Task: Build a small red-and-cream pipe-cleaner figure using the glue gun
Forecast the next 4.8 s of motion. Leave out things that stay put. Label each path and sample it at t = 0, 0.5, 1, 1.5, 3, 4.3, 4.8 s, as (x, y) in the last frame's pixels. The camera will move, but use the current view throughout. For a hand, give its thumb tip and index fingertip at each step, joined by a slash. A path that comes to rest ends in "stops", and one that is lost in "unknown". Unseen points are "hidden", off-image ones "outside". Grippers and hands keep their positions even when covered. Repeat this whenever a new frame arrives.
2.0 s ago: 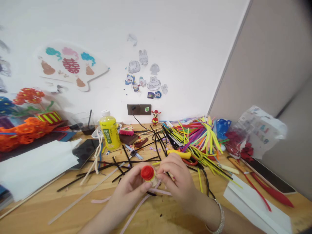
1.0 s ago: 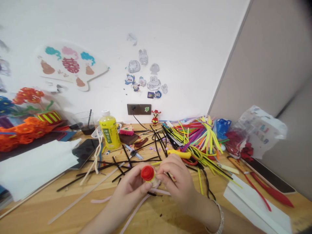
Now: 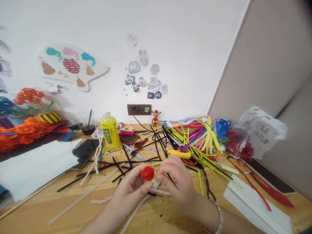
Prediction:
red, yellow and cream pipe-cleaner figure: (150, 177) (150, 177) (150, 177) (150, 177) (151, 185) (152, 181) (151, 182)
left hand: (154, 183)/(153, 170) (155, 182)/(154, 170) (155, 183)/(154, 171) (155, 182)/(154, 172) (150, 191)/(159, 179) (153, 189)/(161, 175) (149, 188)/(158, 179)
right hand: (160, 173)/(159, 180) (161, 174)/(158, 181) (160, 174)/(159, 181) (160, 174)/(159, 181) (159, 187)/(149, 172) (156, 183)/(149, 173) (164, 176)/(151, 170)

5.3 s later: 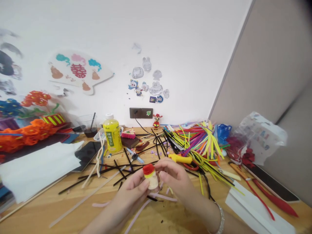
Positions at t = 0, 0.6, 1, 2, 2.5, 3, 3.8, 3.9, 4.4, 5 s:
red, yellow and cream pipe-cleaner figure: (151, 176) (153, 182) (152, 181) (154, 183) (149, 180) (144, 169) (143, 168) (143, 168) (143, 169) (146, 172)
left hand: (153, 181)/(158, 170) (155, 183)/(160, 185) (154, 182)/(161, 181) (154, 184)/(161, 182) (149, 182)/(155, 176) (149, 169)/(150, 166) (148, 168)/(148, 167) (148, 168)/(147, 166) (149, 170)/(147, 170) (152, 173)/(150, 172)
right hand: (159, 174)/(154, 170) (156, 182)/(152, 173) (155, 180)/(151, 175) (159, 181)/(152, 174) (181, 147)/(182, 153) (159, 180)/(160, 190) (160, 163)/(162, 171) (164, 160)/(165, 173) (151, 183)/(148, 175) (153, 179)/(153, 186)

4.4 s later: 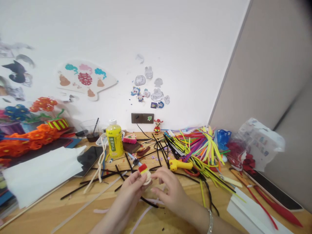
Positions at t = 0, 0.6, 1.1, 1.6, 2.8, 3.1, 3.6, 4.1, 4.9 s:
red, yellow and cream pipe-cleaner figure: (145, 174) (147, 177) (150, 178) (150, 177) (153, 176) (152, 178) stops
left hand: (151, 175)/(149, 175) (153, 178)/(152, 177) (154, 179)/(155, 176) (154, 180)/(152, 175) (153, 182)/(154, 173) (152, 181)/(154, 175) (154, 182)/(156, 178) (152, 185)/(154, 180) (147, 175)/(151, 178)
right hand: (152, 188)/(150, 180) (155, 185)/(155, 191) (160, 174)/(161, 179) (158, 174)/(157, 178) (159, 175)/(159, 175) (157, 178)/(157, 176) stops

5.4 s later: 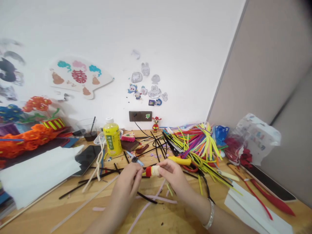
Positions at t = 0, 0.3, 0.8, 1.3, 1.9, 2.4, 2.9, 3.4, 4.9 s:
red, yellow and cream pipe-cleaner figure: (153, 171) (152, 172) (152, 173) (153, 169) (151, 176) stops
left hand: (142, 171)/(144, 175) (145, 177)/(148, 174) (145, 177)/(149, 179) (139, 176)/(142, 177) (149, 172)/(153, 173) (151, 179)/(155, 174) (149, 181)/(154, 175) (150, 179)/(155, 175) (152, 179)/(156, 174)
right hand: (157, 169)/(158, 168) (156, 170)/(158, 168) (154, 172)/(156, 171) (157, 167)/(159, 166) (154, 174)/(154, 172) (153, 176)/(153, 173) (153, 177)/(153, 174) (154, 176)/(153, 173) (154, 174)/(154, 172)

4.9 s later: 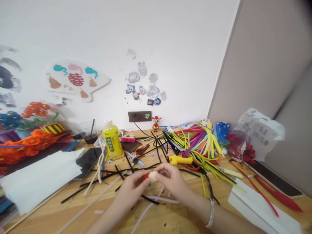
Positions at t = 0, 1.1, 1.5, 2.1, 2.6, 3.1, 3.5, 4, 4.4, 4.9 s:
red, yellow and cream pipe-cleaner figure: (151, 176) (151, 177) (150, 178) (149, 180) (149, 179) (147, 186) (148, 190) (150, 197) (151, 183) (150, 180)
left hand: (152, 180)/(156, 175) (153, 181)/(156, 176) (151, 183)/(154, 178) (151, 183)/(151, 181) (144, 175)/(150, 175) (153, 177)/(154, 179) (153, 178)/(154, 178) (155, 189)/(159, 196) (156, 183)/(157, 180) (155, 178)/(155, 178)
right hand: (154, 175)/(154, 173) (154, 175)/(154, 173) (154, 177)/(153, 175) (153, 178)/(153, 176) (154, 178)/(154, 174) (153, 183)/(152, 182) (152, 187)/(151, 182) (156, 190)/(152, 180) (155, 182)/(154, 175) (158, 173)/(156, 178)

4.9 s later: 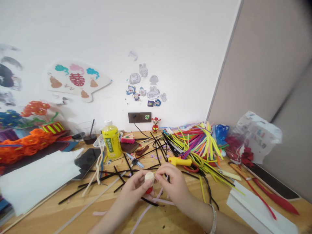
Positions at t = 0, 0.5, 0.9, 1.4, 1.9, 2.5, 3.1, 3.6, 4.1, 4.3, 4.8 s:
red, yellow and cream pipe-cleaner figure: (149, 181) (151, 182) (151, 181) (151, 180) (147, 177) (142, 173) (141, 172) stops
yellow glue gun: (180, 161) (180, 161) (180, 161) (180, 161) (176, 161) (174, 153) (180, 146) (170, 158) stops
left hand: (155, 179)/(154, 179) (155, 182)/(153, 173) (156, 184)/(155, 176) (156, 181)/(154, 173) (150, 174)/(148, 169) (145, 169)/(142, 165) (144, 167)/(142, 165) stops
right hand: (157, 174)/(155, 180) (157, 176)/(155, 180) (157, 174)/(156, 180) (158, 174)/(156, 180) (178, 165)/(170, 155) (177, 156)/(173, 151) (177, 148)/(176, 152) (170, 163)/(169, 158) (169, 164)/(168, 161) stops

